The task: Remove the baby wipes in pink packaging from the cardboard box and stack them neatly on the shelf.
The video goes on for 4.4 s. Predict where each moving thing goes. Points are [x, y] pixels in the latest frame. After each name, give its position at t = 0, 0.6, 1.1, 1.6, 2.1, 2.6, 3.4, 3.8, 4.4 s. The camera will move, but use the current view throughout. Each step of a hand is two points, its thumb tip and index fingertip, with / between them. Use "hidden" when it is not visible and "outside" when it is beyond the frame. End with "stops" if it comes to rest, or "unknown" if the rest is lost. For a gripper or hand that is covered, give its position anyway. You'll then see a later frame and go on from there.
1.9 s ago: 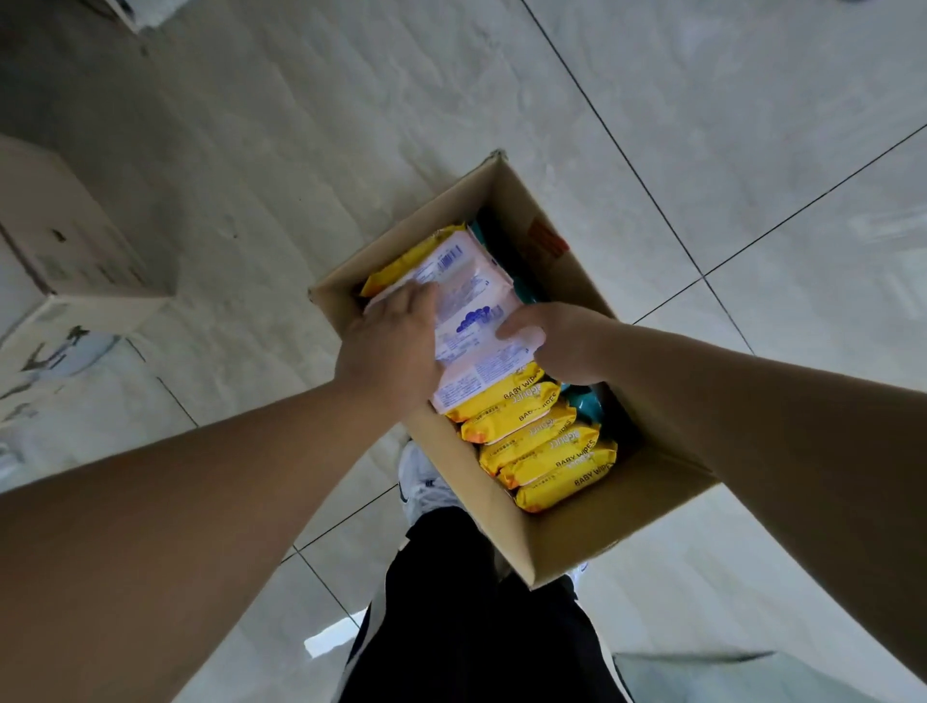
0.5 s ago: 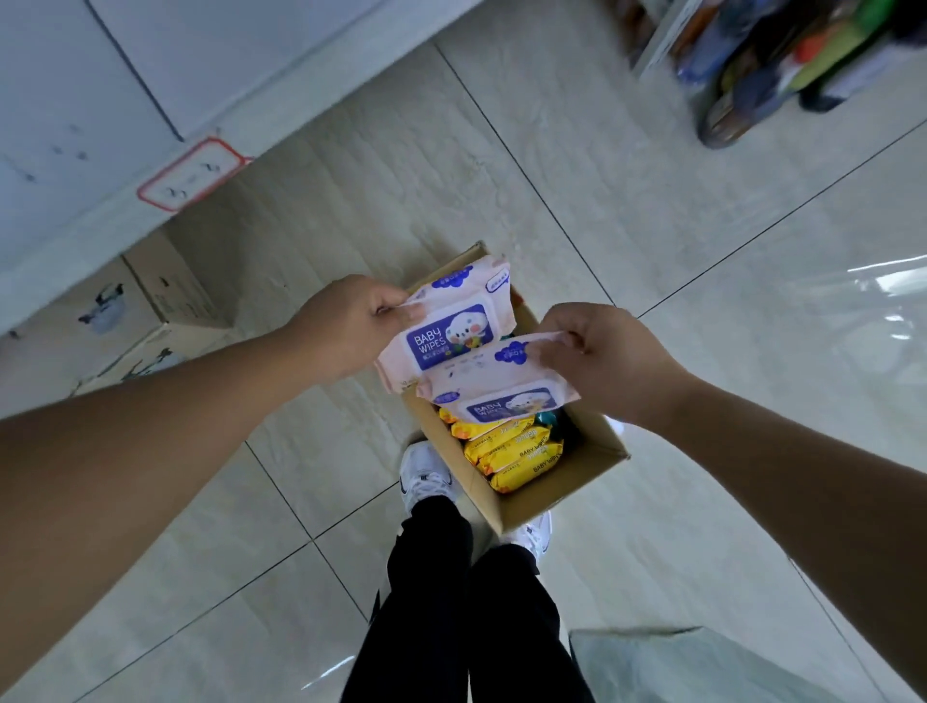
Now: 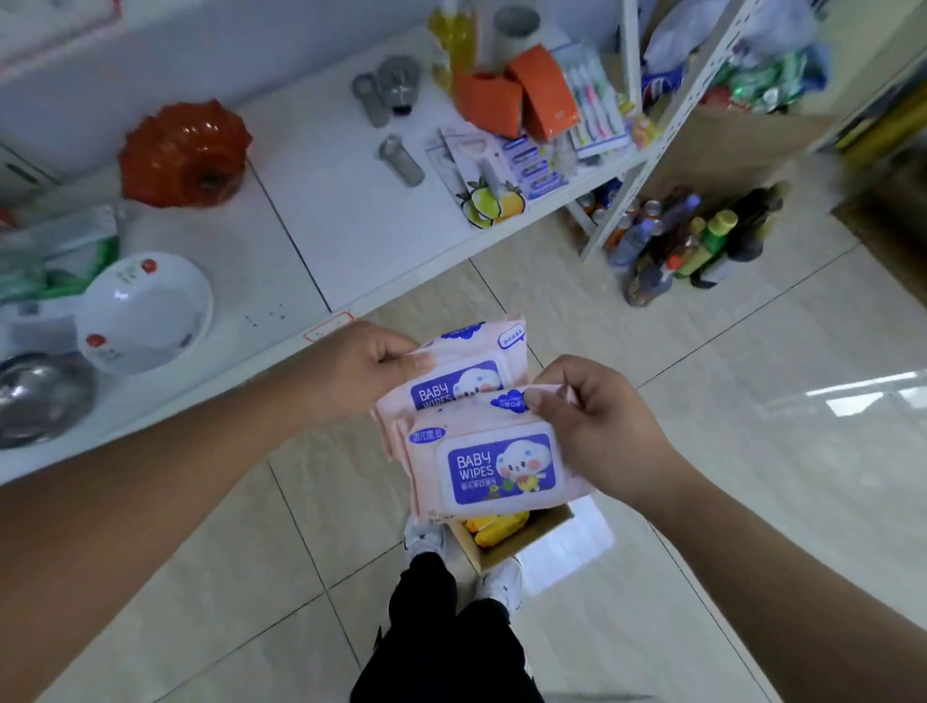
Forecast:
pink baby wipes pack: [452, 377] hidden hidden hidden hidden outside outside outside outside
pink baby wipes pack: [492, 461] hidden hidden hidden hidden outside outside outside outside

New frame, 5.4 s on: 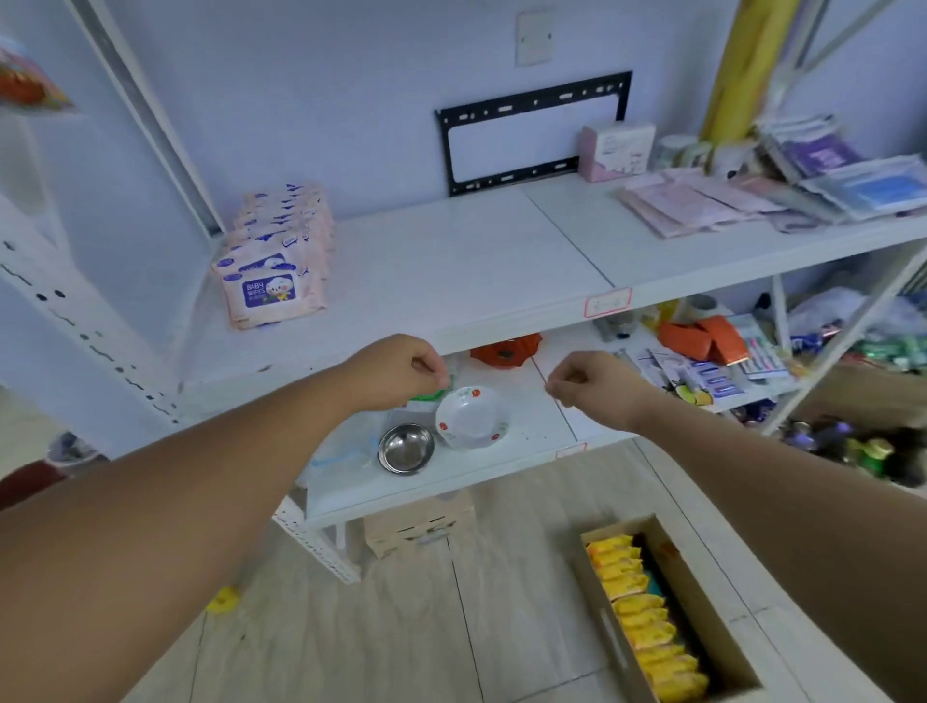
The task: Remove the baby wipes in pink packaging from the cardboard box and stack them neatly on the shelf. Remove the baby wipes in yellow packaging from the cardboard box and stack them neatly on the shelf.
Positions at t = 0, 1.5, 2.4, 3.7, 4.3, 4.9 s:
yellow baby wipes pack: hidden [692, 559] [642, 600] [668, 554] [741, 446] [719, 263]
yellow baby wipes pack: hidden [695, 570] [647, 610] [692, 581] [764, 485] [723, 329]
left hand: [449, 385]/[446, 381] [670, 577]/[666, 577] [616, 599]/[616, 594] [648, 544]/[649, 547] [721, 429]/[722, 432] [703, 232]/[705, 242]
right hand: [549, 383]/[554, 389] [763, 610]/[764, 617] [671, 610]/[668, 603] [715, 576]/[717, 578] [805, 455]/[804, 463] [797, 269]/[801, 281]

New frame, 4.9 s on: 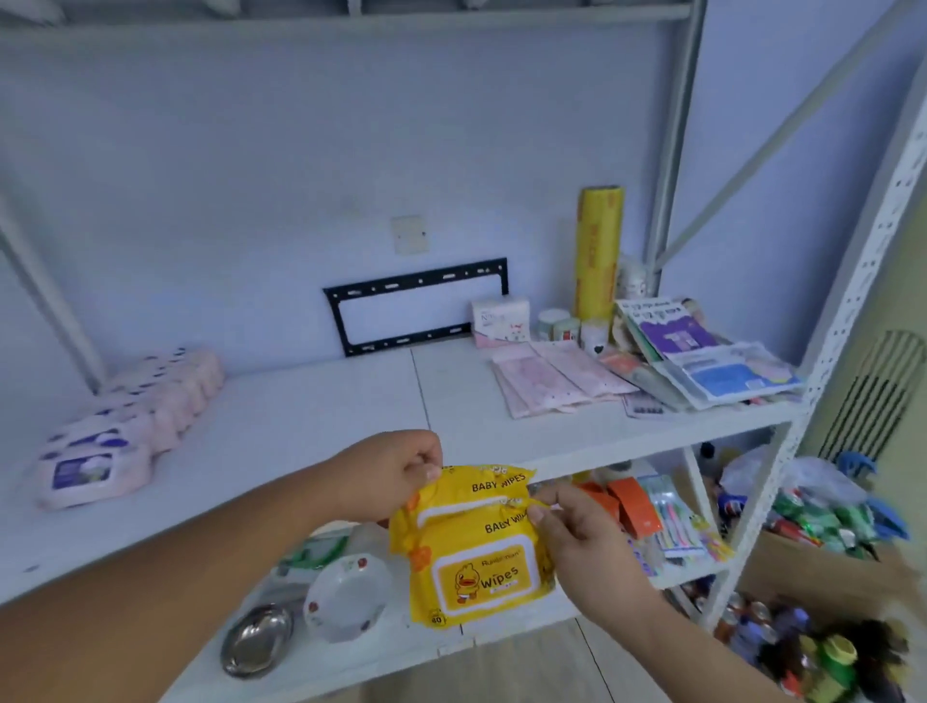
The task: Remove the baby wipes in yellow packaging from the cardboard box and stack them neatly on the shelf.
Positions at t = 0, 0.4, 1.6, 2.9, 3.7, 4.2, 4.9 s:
yellow baby wipes pack: [463, 496] [240, 496] [224, 385] [256, 349] stops
yellow baby wipes pack: [478, 568] [256, 571] [222, 420] [248, 373] stops
left hand: [439, 465]/[434, 479] [210, 468]/[197, 482] [207, 372]/[202, 377] [240, 338]/[239, 341] [234, 338]/[235, 342] [232, 345]/[231, 346] [233, 399]/[235, 400]
right hand: [534, 511]/[530, 529] [316, 502]/[307, 523] [257, 385]/[250, 392] [279, 356]/[270, 355] [277, 349]/[276, 350] [275, 345]/[279, 350] [286, 399]/[285, 407]

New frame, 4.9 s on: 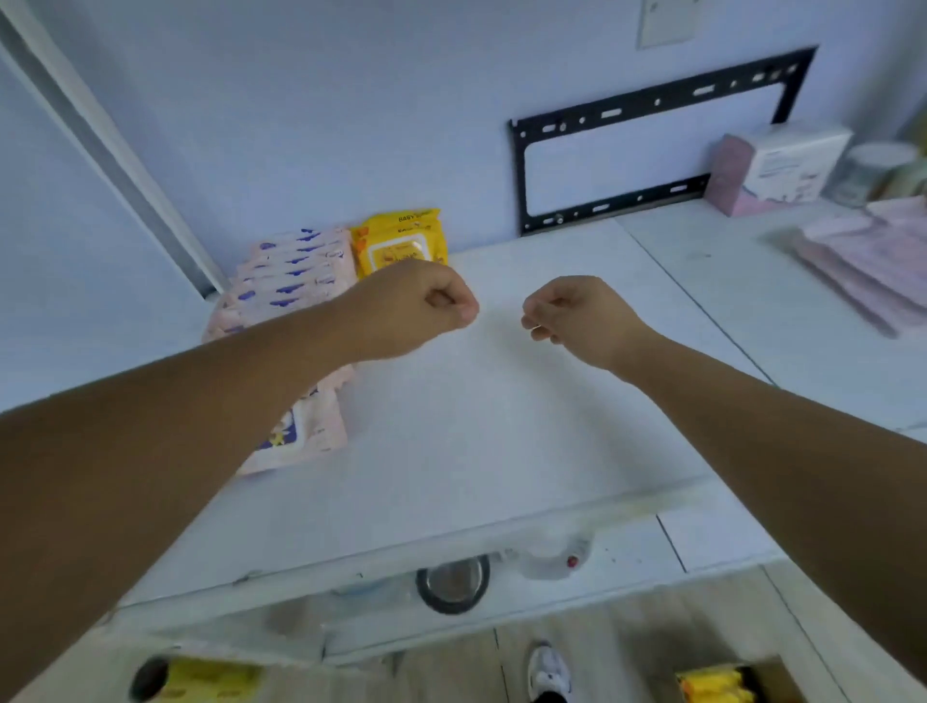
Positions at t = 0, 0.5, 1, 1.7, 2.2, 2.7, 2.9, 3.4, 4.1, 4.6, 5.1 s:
left hand: [471, 317]/[472, 318] outside outside outside outside outside outside outside outside outside outside
right hand: [535, 310]/[530, 322] [824, 624]/[812, 642] outside outside outside outside outside outside outside outside outside

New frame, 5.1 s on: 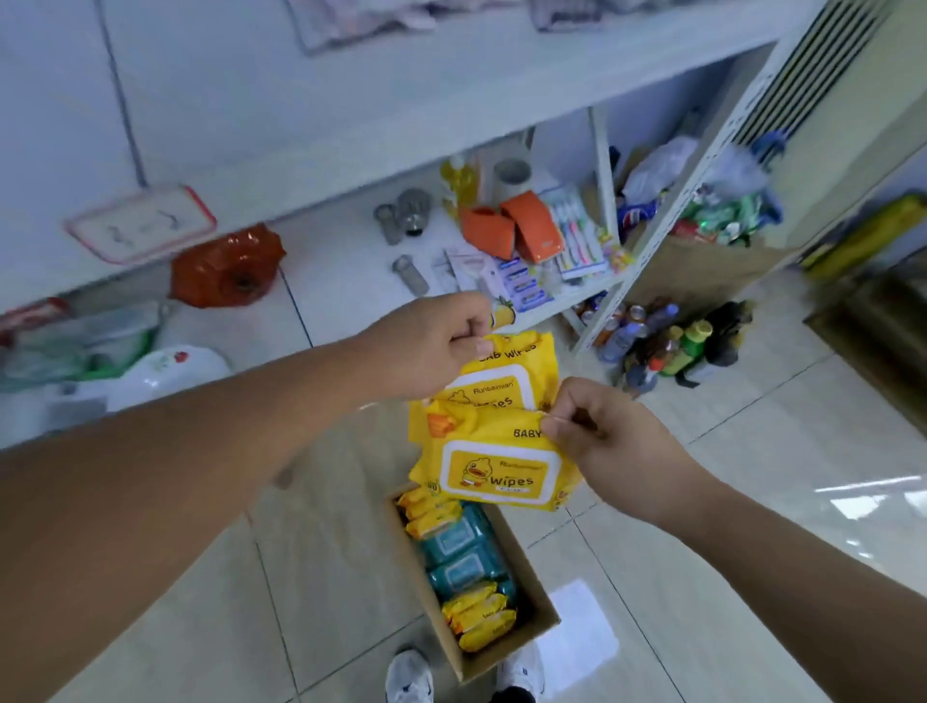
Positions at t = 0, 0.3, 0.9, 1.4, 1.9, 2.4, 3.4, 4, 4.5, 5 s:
yellow baby wipes pack: [490, 383] [384, 212] outside hidden outside outside outside outside outside outside
yellow baby wipes pack: [495, 464] [408, 350] hidden hidden outside outside outside outside outside outside
left hand: [486, 345]/[468, 344] [381, 112]/[335, 104] unknown
right hand: [546, 420]/[563, 438] [498, 244]/[539, 271] unknown

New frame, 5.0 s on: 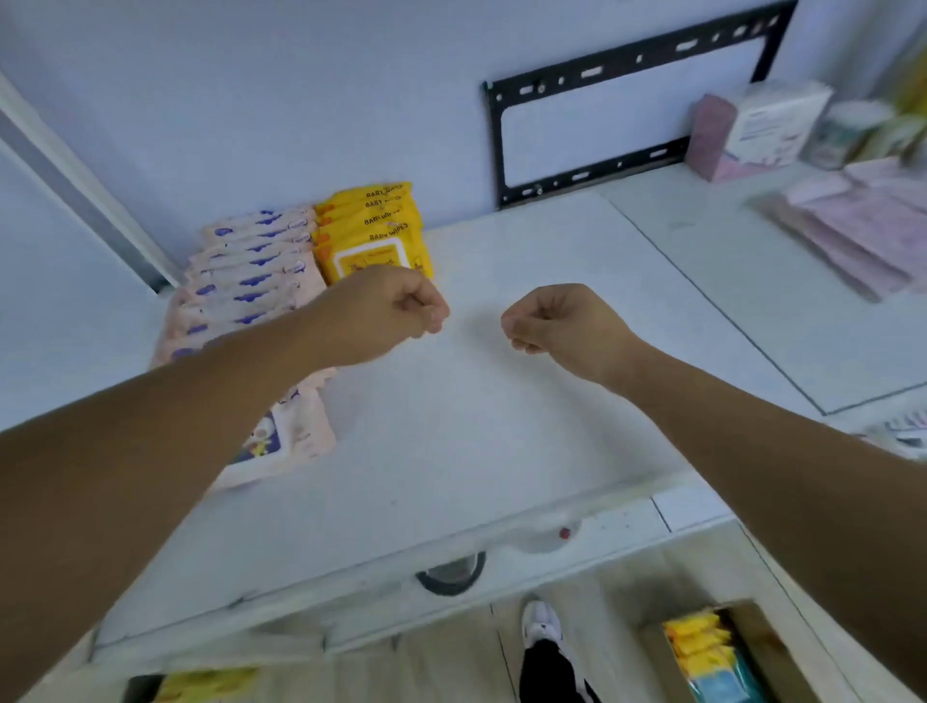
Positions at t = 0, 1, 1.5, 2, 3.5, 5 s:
yellow baby wipes pack: [707, 659] [707, 659] [707, 659] [707, 659] [713, 660] [875, 644]
left hand: [438, 316]/[444, 321] outside outside outside [704, 677]/[688, 651] [851, 625]/[851, 625]
right hand: [510, 327]/[515, 337] outside outside outside outside outside

